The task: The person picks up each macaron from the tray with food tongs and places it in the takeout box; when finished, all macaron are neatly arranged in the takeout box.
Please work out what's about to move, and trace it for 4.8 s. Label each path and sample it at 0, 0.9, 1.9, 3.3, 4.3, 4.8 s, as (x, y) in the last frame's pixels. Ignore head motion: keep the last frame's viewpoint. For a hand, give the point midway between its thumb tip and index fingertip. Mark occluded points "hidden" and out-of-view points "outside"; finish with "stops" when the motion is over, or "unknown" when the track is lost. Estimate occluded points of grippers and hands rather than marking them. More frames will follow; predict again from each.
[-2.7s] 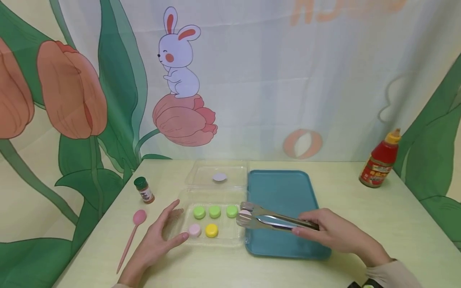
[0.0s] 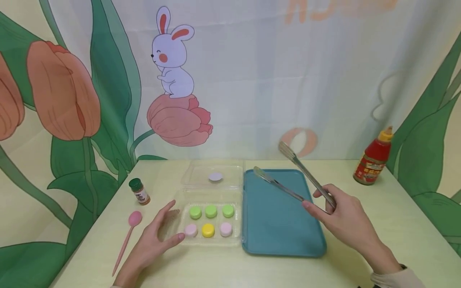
metal food tongs: (304, 188) (345, 198) (338, 210) stops
left hand: (184, 211) (184, 211) (185, 212) (185, 184) (183, 187) (182, 187)
right hand: (303, 196) (337, 199) (334, 211) (274, 169) (244, 184) (242, 184)

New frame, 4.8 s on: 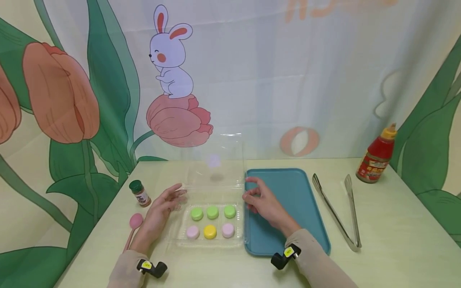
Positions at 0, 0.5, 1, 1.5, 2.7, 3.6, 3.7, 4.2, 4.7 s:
clear plastic hinged takeout box: (212, 204) (210, 208) (208, 216) stops
left hand: (183, 188) (179, 184) (178, 185) (182, 192) (172, 189) (174, 218) stops
right hand: (243, 184) (245, 184) (244, 186) (244, 184) (240, 214) stops

